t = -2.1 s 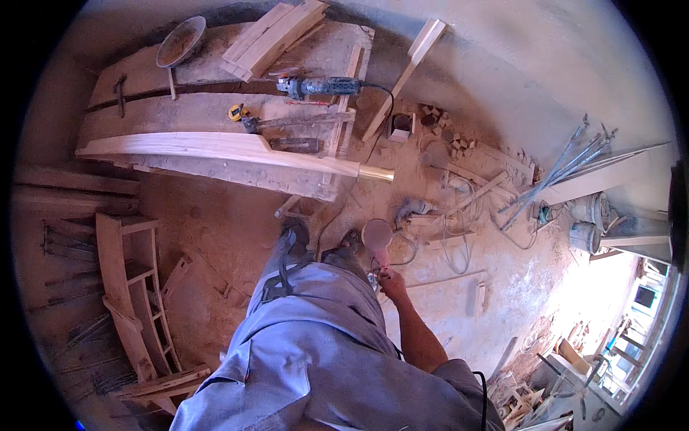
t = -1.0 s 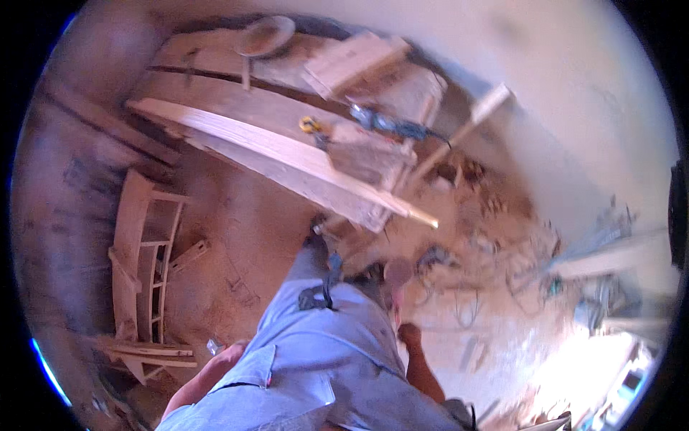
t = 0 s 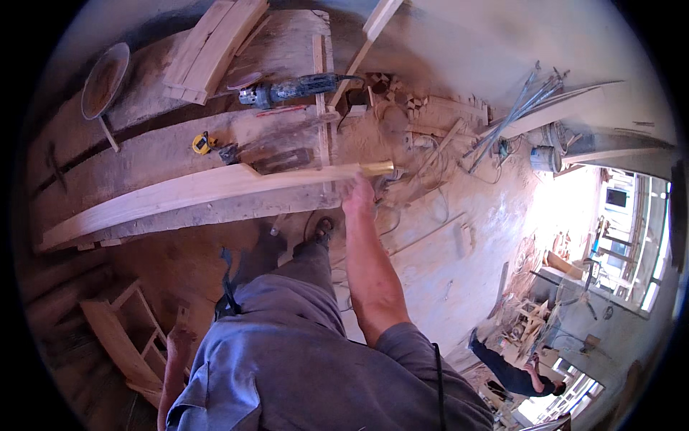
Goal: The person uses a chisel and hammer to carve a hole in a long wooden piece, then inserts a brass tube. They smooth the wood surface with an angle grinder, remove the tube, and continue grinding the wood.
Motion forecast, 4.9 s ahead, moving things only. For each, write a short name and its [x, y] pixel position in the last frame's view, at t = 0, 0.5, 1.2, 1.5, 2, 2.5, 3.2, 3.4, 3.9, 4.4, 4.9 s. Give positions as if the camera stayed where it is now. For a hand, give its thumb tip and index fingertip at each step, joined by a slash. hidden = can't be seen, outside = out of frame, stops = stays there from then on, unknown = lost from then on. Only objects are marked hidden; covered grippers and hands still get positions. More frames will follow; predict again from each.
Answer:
grey angle grinder with orange disc: [286, 91] [286, 91] [286, 91] [286, 91] [289, 95] [335, 86] [397, 252] [391, 251] [372, 252] [342, 251] [329, 242]
left hand: [188, 333]/[186, 326] [225, 356]/[222, 350] [252, 361]/[251, 358] [217, 316]/[214, 312] [181, 279]/[179, 271] [182, 277]/[181, 266] [405, 280]/[404, 269] [402, 279]/[398, 264] [367, 252]/[373, 263] [339, 254]/[347, 259] [313, 238]/[339, 245]
right hand: [354, 171]/[353, 170] [358, 190]/[354, 190] [362, 173]/[360, 172] [364, 148]/[367, 140] [318, 99]/[307, 81] [359, 99]/[359, 81] [396, 297]/[380, 273] [375, 291]/[378, 269] [369, 290]/[354, 274] [339, 289]/[327, 272] [319, 281]/[325, 255]

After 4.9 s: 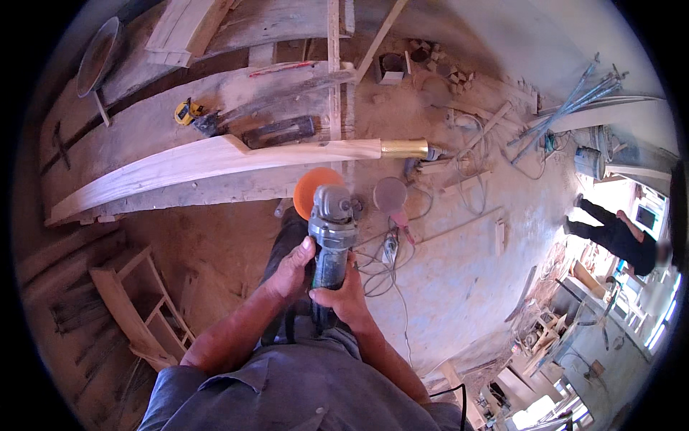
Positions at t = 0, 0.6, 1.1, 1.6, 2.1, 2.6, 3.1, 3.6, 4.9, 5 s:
grey angle grinder with orange disc: [332, 239] [345, 202] [340, 199] [326, 202] [348, 203] [345, 207] [338, 208] [381, 224] [356, 212] [354, 212]
long wooden piece with brass tip: [210, 156] [210, 156] [210, 156] [210, 156] [210, 156] [216, 160] [218, 160] [216, 172] [222, 161] [222, 161]
left hand: [305, 238]/[343, 244] [245, 173]/[247, 165] [345, 221]/[346, 215] [349, 222]/[347, 216] [256, 203]/[246, 184] [205, 174]/[195, 139] [204, 175]/[195, 141] [206, 191]/[197, 151] [211, 175]/[214, 137] [211, 175]/[214, 137]
right hand: [313, 289]/[326, 253] [329, 248]/[340, 224] [322, 244]/[338, 223] [319, 245]/[336, 224] [330, 249]/[342, 230] [333, 252]/[344, 231] [332, 253]/[343, 234] [353, 266]/[364, 249] [332, 256]/[342, 237] [330, 256]/[339, 240]

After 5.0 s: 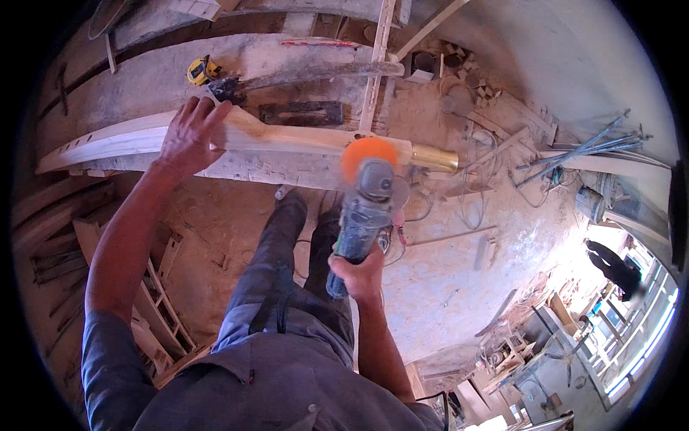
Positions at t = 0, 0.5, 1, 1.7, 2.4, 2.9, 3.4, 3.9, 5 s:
grey angle grinder with orange disc: [364, 213] [340, 206] [367, 213] [365, 215] [367, 215] [347, 206] [337, 207] [359, 212] [332, 209]

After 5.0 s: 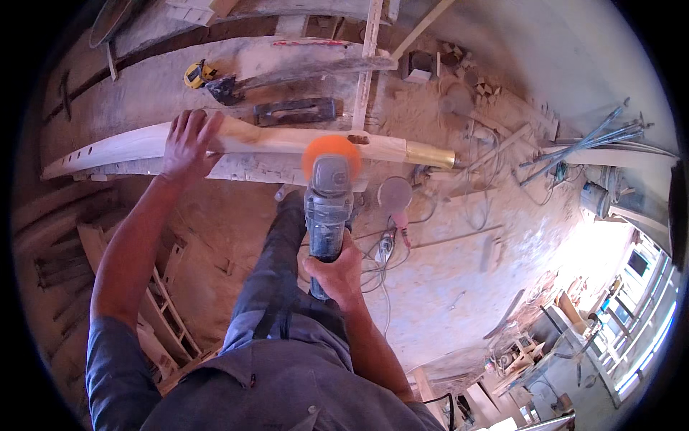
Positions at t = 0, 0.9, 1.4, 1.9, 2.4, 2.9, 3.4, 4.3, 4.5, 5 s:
grey angle grinder with orange disc: [328, 207] [371, 208] [367, 209] [360, 201] [340, 200] [361, 195] [346, 192] [360, 199] [339, 209] [351, 210]
left hand: [215, 154]/[219, 113] [213, 149]/[222, 102] [212, 149]/[223, 100] [210, 147]/[220, 101] [207, 148]/[217, 102] [207, 148]/[216, 103] [208, 150]/[214, 105] [207, 159]/[211, 117] [208, 160]/[211, 120] [209, 162]/[210, 125]
right hand: [317, 255]/[331, 237] [335, 250]/[347, 231] [331, 249]/[343, 232] [332, 246]/[345, 226] [325, 248]/[341, 227] [334, 243]/[347, 220] [329, 245]/[344, 221] [337, 248]/[351, 227] [328, 260]/[342, 237] [333, 260]/[346, 238]

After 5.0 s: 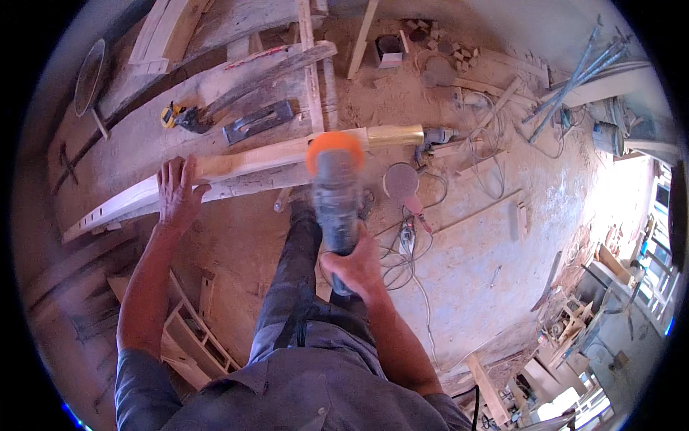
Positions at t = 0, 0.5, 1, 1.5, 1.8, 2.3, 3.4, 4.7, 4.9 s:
grey angle grinder with orange disc: [337, 201] [390, 225] [355, 200] [348, 196] [340, 199] [351, 190] [333, 191] [359, 193] [306, 205]
left hand: [203, 188]/[193, 156] [194, 181]/[195, 156] [202, 192]/[205, 156] [201, 190]/[206, 156] [201, 190]/[207, 156] [200, 192]/[206, 155] [201, 189]/[207, 153] [203, 189]/[206, 159] [202, 190]/[204, 161]
right hand: [328, 254]/[340, 231] [361, 268]/[372, 249] [337, 251]/[345, 227] [330, 247]/[340, 227] [327, 248]/[335, 228] [330, 240]/[340, 218] [324, 241]/[333, 220] [333, 245]/[344, 225] [307, 254]/[320, 231]

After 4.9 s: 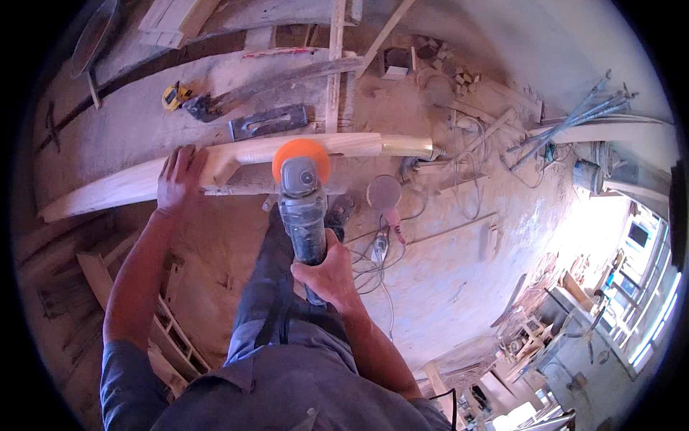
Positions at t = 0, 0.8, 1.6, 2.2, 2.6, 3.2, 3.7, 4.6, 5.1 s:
grey angle grinder with orange disc: [304, 213] [324, 207] [329, 197] [320, 201] [321, 203] [349, 196] [322, 198] [358, 192] [343, 196]
long wooden piece with brass tip: [217, 166] [211, 165] [205, 163] [205, 166] [205, 171] [214, 168] [216, 170] stops
left hand: [195, 182]/[202, 151] [185, 186]/[195, 147] [188, 182]/[194, 145] [189, 184]/[196, 143] [190, 186]/[195, 147] [220, 185]/[211, 141] [223, 182]/[210, 147] stops
right hand: [302, 262]/[314, 240] [317, 255]/[331, 233] [321, 246]/[334, 224] [317, 249]/[329, 228] [320, 253]/[332, 230] [329, 246]/[342, 227] [320, 251]/[333, 231] [336, 243]/[349, 227] [335, 244]/[347, 228]

